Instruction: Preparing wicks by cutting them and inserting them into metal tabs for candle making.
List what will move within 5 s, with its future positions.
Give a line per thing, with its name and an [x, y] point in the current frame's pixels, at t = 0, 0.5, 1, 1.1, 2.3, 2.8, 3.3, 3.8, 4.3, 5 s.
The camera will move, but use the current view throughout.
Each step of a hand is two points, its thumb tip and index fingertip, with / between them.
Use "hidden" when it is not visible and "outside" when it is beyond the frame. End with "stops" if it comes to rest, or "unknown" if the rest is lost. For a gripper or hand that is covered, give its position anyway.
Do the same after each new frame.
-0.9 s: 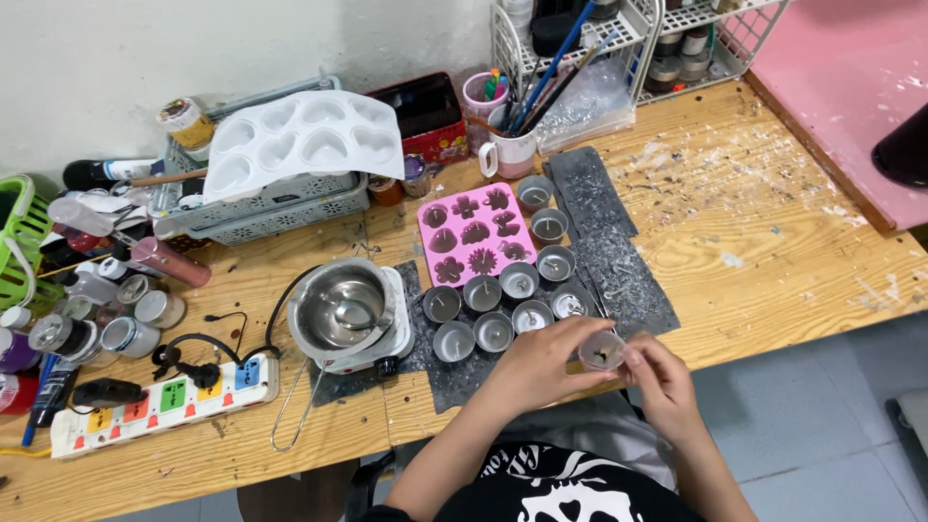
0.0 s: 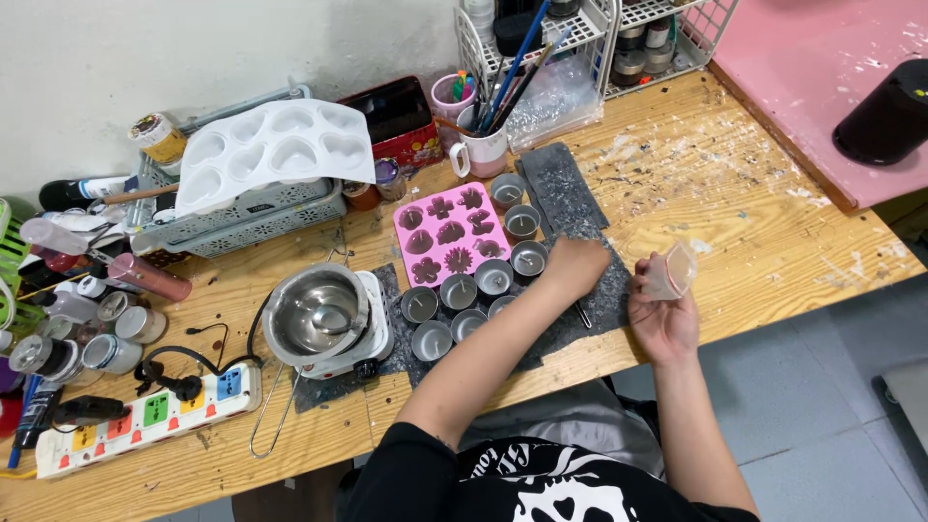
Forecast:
small clear plastic bag: [670, 273] [668, 281] [663, 282] [662, 281] [596, 232] [587, 231] [572, 220] [545, 237] [521, 304] [475, 330]
bunch of small mixed-color stones: hidden hidden hidden hidden hidden hidden [601, 271] [591, 267] [581, 262] [581, 262]
left hand: [593, 268]/[593, 268] [602, 267]/[605, 249] [591, 255]/[596, 249] [593, 256]/[597, 248] [600, 276]/[579, 225] [593, 263]/[577, 228] [590, 252]/[566, 208] [577, 271]/[537, 227] [489, 285]/[492, 274] [443, 317]/[448, 312]
right hand: [678, 272]/[656, 254] [674, 279]/[657, 260] [671, 278]/[652, 263] [670, 279]/[651, 264] [593, 245]/[592, 210] [627, 260]/[614, 235] [587, 285]/[595, 249] [588, 287]/[589, 264] [583, 294]/[572, 293] [536, 334]/[530, 327]

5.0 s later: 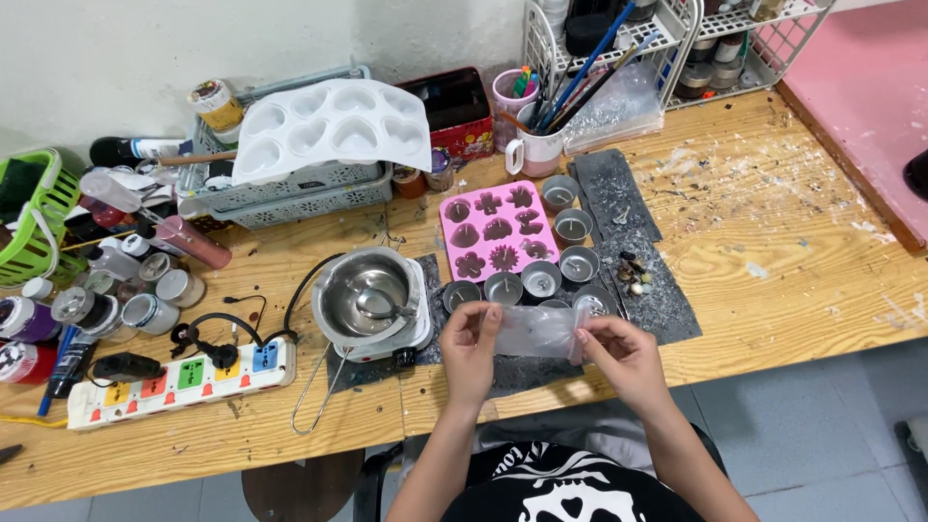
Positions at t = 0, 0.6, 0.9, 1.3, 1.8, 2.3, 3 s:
small clear plastic bag: [539, 331] [662, 244] stops
metal tweezers: [621, 302] [621, 302] [621, 302] [624, 310] [635, 300] [661, 255] [666, 233]
left hand: [494, 314]/[497, 310] [497, 363]/[494, 348] [500, 363]/[501, 350] [507, 368]/[509, 358] [513, 367]/[515, 358] [500, 369]/[500, 361] [486, 367]/[476, 352]
right hand: [583, 341]/[577, 333] [689, 269]/[707, 262] [690, 274]/[713, 269] [622, 326]/[636, 322] [624, 306]/[626, 292] [655, 259]/[658, 249] [659, 233]/[661, 231]

